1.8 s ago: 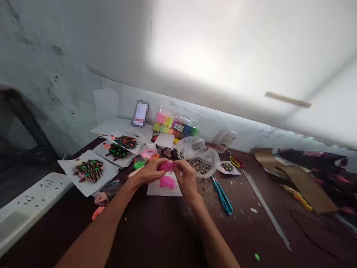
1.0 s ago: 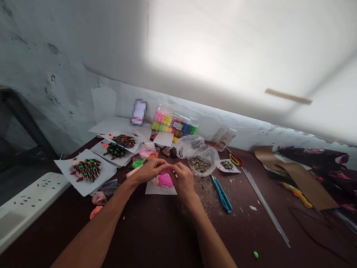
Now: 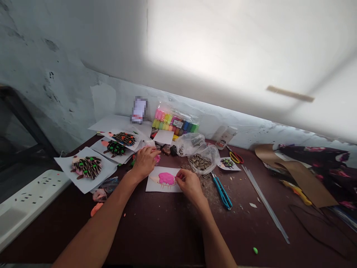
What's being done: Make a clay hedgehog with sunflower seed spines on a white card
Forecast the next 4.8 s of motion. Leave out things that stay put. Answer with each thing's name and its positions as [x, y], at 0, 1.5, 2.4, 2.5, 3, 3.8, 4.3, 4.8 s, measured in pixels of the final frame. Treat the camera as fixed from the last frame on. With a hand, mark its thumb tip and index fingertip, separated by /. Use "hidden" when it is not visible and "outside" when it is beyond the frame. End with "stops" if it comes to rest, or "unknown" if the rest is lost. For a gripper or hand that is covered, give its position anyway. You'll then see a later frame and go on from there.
left hand: [154, 158]/[160, 153] [159, 168]/[163, 170] [156, 168]/[166, 169] [156, 169]/[166, 170] [163, 173]/[174, 168] [162, 186]/[173, 173] stops
right hand: [178, 177]/[176, 179] [176, 177]/[173, 179] [180, 186]/[171, 184] [180, 186]/[171, 185] [178, 186]/[172, 186] [177, 187]/[172, 184] [180, 186]/[170, 179] [182, 187]/[171, 181]

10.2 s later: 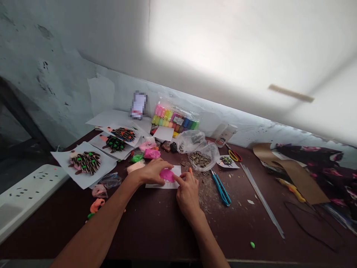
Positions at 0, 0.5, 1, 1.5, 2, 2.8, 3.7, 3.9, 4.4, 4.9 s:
left hand: [162, 182]/[172, 169] [162, 182]/[172, 169] [162, 182]/[172, 169] [162, 182]/[173, 169] [162, 182]/[173, 169] [162, 182]/[174, 169] [162, 179]/[172, 168] [159, 177]/[172, 167] [156, 174]/[171, 166] [155, 174]/[171, 164]
right hand: [183, 185]/[171, 174] [182, 185]/[171, 177] [180, 184]/[171, 179] [179, 186]/[170, 181] [178, 185]/[168, 178] [180, 186]/[170, 177] [178, 180]/[170, 172] [179, 179]/[170, 169] [183, 183]/[173, 175] [177, 174]/[168, 167]

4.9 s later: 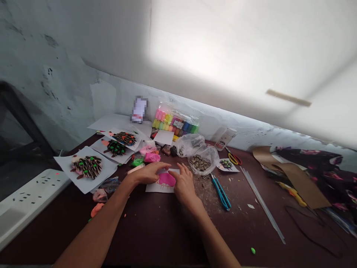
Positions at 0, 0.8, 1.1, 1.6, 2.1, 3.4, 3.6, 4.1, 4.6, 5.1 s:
pink clay in small plastic bag: [152, 158] [152, 158] [152, 158] [152, 158] [152, 158] [152, 158] [152, 158] [152, 158] [154, 157] [159, 156]
left hand: [154, 178]/[171, 168] [154, 179]/[171, 167] [156, 182]/[171, 167] [155, 182]/[171, 167] [155, 182]/[171, 168] [155, 182]/[171, 168] [155, 181]/[171, 168] [154, 181]/[171, 169] [152, 156]/[155, 146] [158, 159]/[160, 153]
right hand: [176, 178]/[167, 171] [174, 179]/[164, 171] [174, 179]/[164, 172] [179, 180]/[168, 173] [178, 181]/[167, 174] [180, 182]/[171, 173] [177, 182]/[168, 175] [182, 187]/[171, 178] [184, 179]/[178, 175] [178, 166]/[175, 168]

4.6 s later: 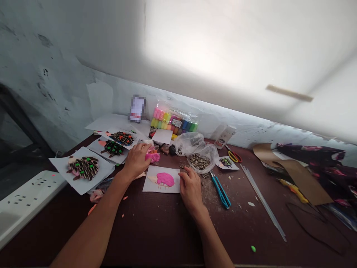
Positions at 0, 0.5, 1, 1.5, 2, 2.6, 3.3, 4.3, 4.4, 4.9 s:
pink clay in small plastic bag: [153, 156] [158, 155] [166, 161] [165, 163] [165, 162] [165, 165] [163, 169] [156, 157] [151, 153] [151, 156]
left hand: [150, 155]/[153, 145] [157, 159]/[159, 152] [169, 163]/[170, 161] [169, 159]/[170, 162] [168, 162]/[171, 160] [170, 162]/[169, 164] [170, 165]/[168, 168] [155, 154]/[160, 150] [158, 157]/[162, 157] [158, 163]/[162, 165]
right hand: [183, 178]/[177, 174] [177, 165]/[173, 166] [173, 161]/[172, 161] [171, 165]/[172, 163] [170, 167]/[170, 167] [169, 168]/[168, 162] [168, 169]/[166, 167] [170, 181]/[164, 181] [169, 181]/[164, 179] [165, 183]/[162, 184]

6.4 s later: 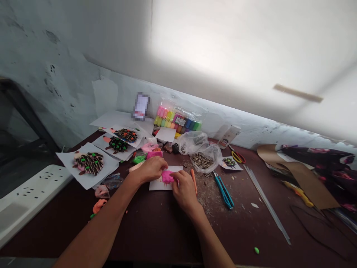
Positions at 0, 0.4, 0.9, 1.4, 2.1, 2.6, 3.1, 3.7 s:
left hand: [159, 169]/[166, 170] [161, 183]/[168, 167] stops
right hand: [175, 181]/[168, 177] [176, 181]/[171, 181] [175, 178]/[170, 178] [173, 182]/[163, 181] [175, 183]/[164, 181] [181, 182]/[169, 178] [178, 182]/[165, 180] [174, 185]/[161, 182]

